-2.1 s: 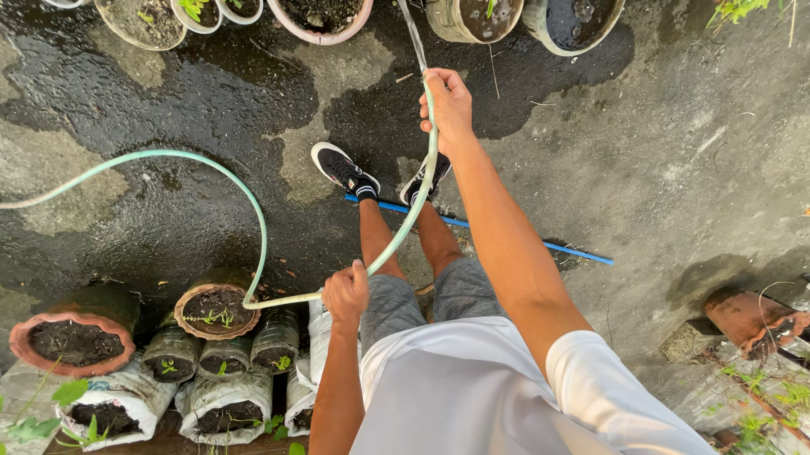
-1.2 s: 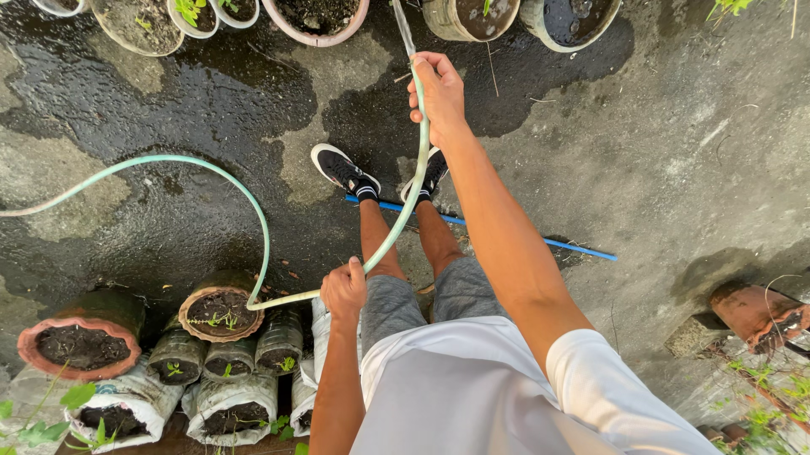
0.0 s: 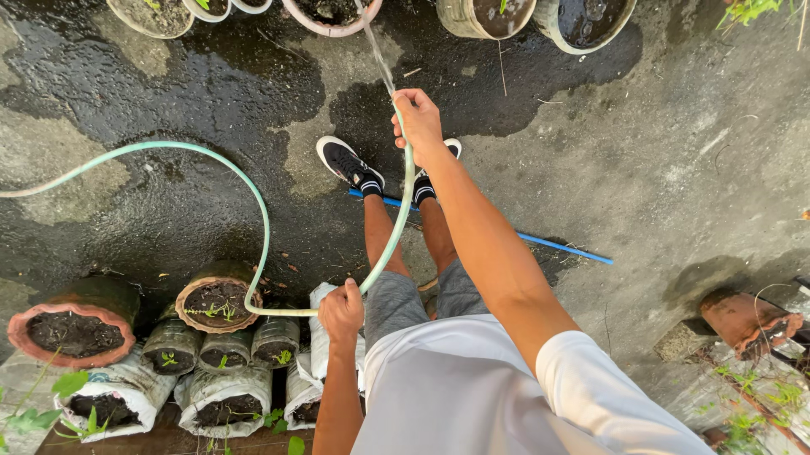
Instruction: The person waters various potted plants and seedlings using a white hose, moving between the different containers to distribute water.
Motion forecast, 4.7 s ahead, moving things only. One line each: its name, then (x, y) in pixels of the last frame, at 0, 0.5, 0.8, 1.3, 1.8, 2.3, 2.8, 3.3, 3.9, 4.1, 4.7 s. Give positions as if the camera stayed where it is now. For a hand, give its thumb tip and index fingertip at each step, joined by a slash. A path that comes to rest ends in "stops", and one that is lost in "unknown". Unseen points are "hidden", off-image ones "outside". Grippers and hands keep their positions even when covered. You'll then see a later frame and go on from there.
pale green-white garden hose: (390, 248) (387, 252) (389, 252) (395, 243) (389, 241) (364, 238) (350, 234) (349, 228) (346, 234) stops
left hand: (350, 280)/(358, 297) (350, 284)/(359, 301) (353, 285)/(362, 298) (357, 278)/(366, 290) (350, 274)/(357, 282) (319, 261)/(326, 272) (305, 251)/(315, 271) (308, 257)/(317, 275) stops
right hand: (397, 96)/(394, 100) (382, 99)/(381, 102) (379, 95)/(378, 99) (384, 76)/(385, 79) (387, 72)/(387, 76) (411, 63)/(412, 65) (405, 54)/(403, 57) (384, 58)/(384, 62) (369, 61)/(368, 65) stops

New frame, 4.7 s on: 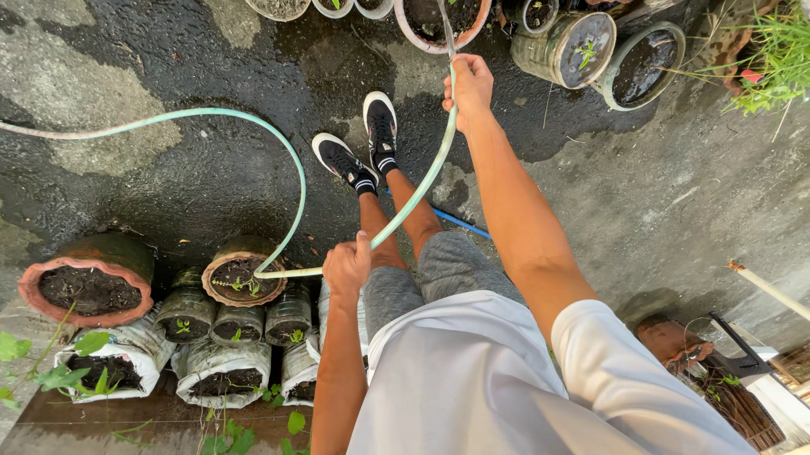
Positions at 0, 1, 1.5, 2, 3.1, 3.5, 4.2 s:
pale green-white garden hose: (401, 216) (400, 215) (400, 214) (403, 216) (406, 211) (413, 186) (403, 199)
left hand: (362, 233)/(366, 254) (360, 234)/(365, 255) (359, 234)/(366, 253) (363, 234)/(366, 253) (364, 230)/(367, 252) (368, 206)/(370, 224) (346, 213)/(349, 225)
right hand: (456, 58)/(454, 62) (453, 58)/(451, 62) (451, 58)/(449, 63) (458, 63)/(456, 66) (464, 58)/(462, 60) (507, 2)/(501, 2) outside

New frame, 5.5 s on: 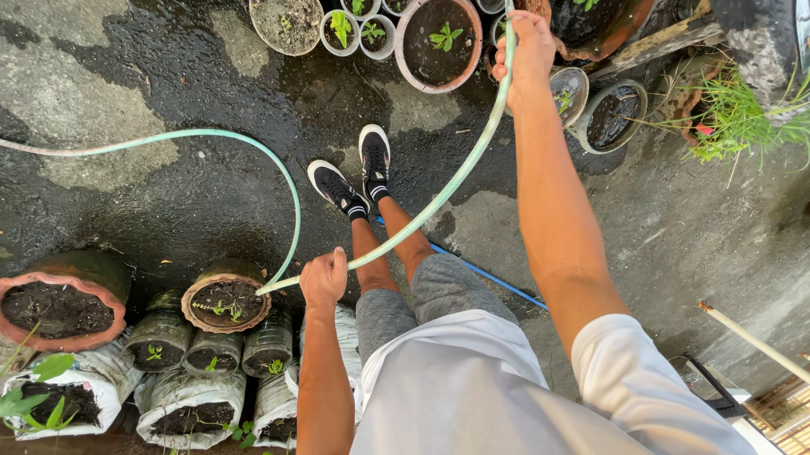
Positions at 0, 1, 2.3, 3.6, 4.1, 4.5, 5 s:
pale green-white garden hose: (395, 239) (395, 221) (420, 227) (418, 236) stops
left hand: (339, 249)/(342, 264) (338, 233)/(343, 250) (389, 245)/(361, 255) (387, 253)/(357, 262) stops
right hand: (521, 20)/(515, 18) outside outside/(627, 3) (601, 33)/(599, 31) (597, 37)/(594, 37) (598, 34)/(596, 36) (613, 32)/(610, 29)

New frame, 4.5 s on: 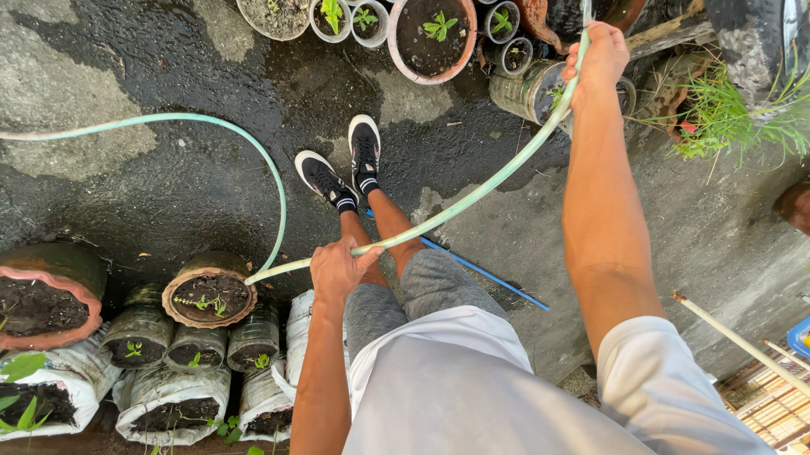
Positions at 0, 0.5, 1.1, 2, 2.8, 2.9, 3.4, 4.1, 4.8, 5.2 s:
pale green-white garden hose: (414, 231) (417, 230) (418, 225) (417, 225) (413, 224) (413, 224) (409, 225) (398, 236) (391, 244) (393, 249)
left hand: (384, 251)/(352, 260) (387, 249)/(356, 259) (387, 245)/(356, 255) (387, 244)/(356, 254) (384, 242)/(353, 253) (383, 244)/(353, 254) (381, 246)/(352, 257) (369, 258)/(344, 267) (363, 268)/(337, 279) (365, 271)/(339, 282)
right hand: (595, 27)/(594, 29) (611, 26)/(609, 23) (619, 17)/(618, 16) (629, 7)/(627, 11) outside outside outside outside (511, 1)/(509, 14) (514, 21)/(509, 25)

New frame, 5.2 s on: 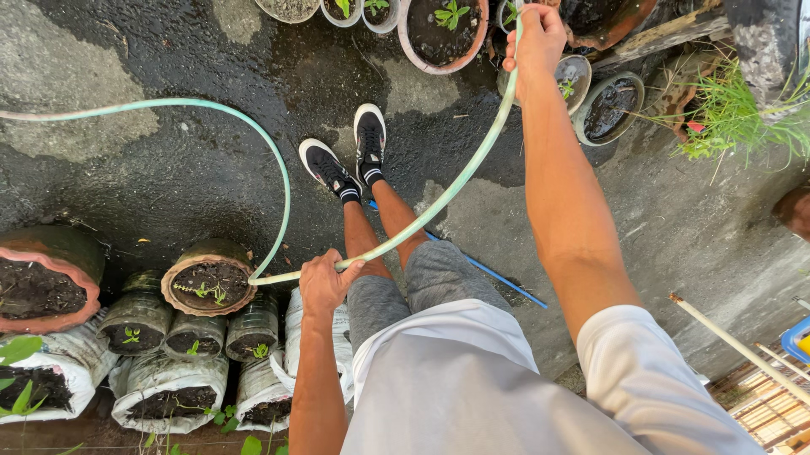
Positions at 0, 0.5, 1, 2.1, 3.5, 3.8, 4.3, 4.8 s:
pale green-white garden hose: (395, 240) (397, 243) (399, 241) (407, 234) (411, 228) (414, 231) stops
left hand: (365, 261)/(338, 271) (367, 263)/(340, 272) (369, 263)/(340, 272) (378, 252)/(350, 262) stops
right hand: (529, 10)/(524, 15) (531, 25)/(526, 26) (534, 28)/(529, 28) (582, 8)/(576, 14) (605, 6)/(600, 14) (603, 25)/(600, 27) (584, 40)/(580, 42) (585, 45)/(581, 46)

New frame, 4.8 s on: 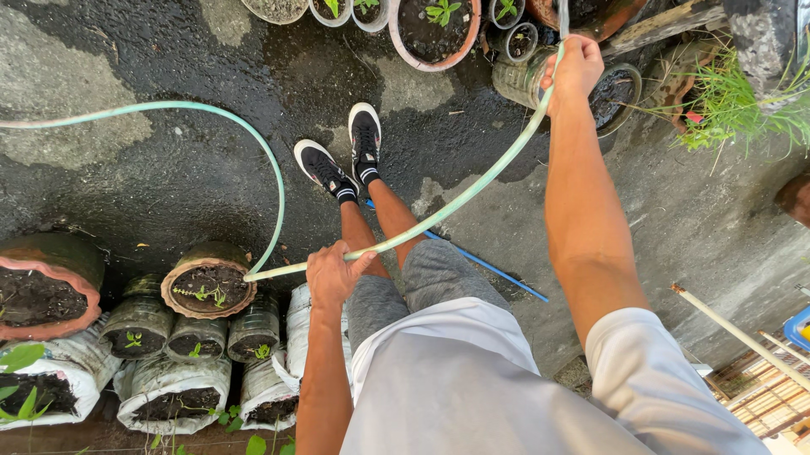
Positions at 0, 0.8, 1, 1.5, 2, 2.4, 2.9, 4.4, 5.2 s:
pale green-white garden hose: (405, 236) (396, 243) (390, 245) (384, 242) (383, 243) (384, 244) (382, 246) (381, 248) (376, 253)
left hand: (376, 254)/(347, 261) (371, 262)/(343, 270) (364, 266)/(338, 276) (357, 267)/(333, 279) (357, 268)/(334, 281) (357, 268)/(334, 283) (356, 272)/(335, 286) (355, 275)/(333, 289) (354, 279)/(334, 291)
right hand: (572, 41)/(568, 42) (544, 30)/(538, 32) (512, 21)/(509, 25) (488, 11)/(484, 13) (480, 10)/(476, 13) (478, 10)/(473, 13) (455, 3)/(450, 9) (451, 15)/(445, 16) (409, 2)/(408, 11)

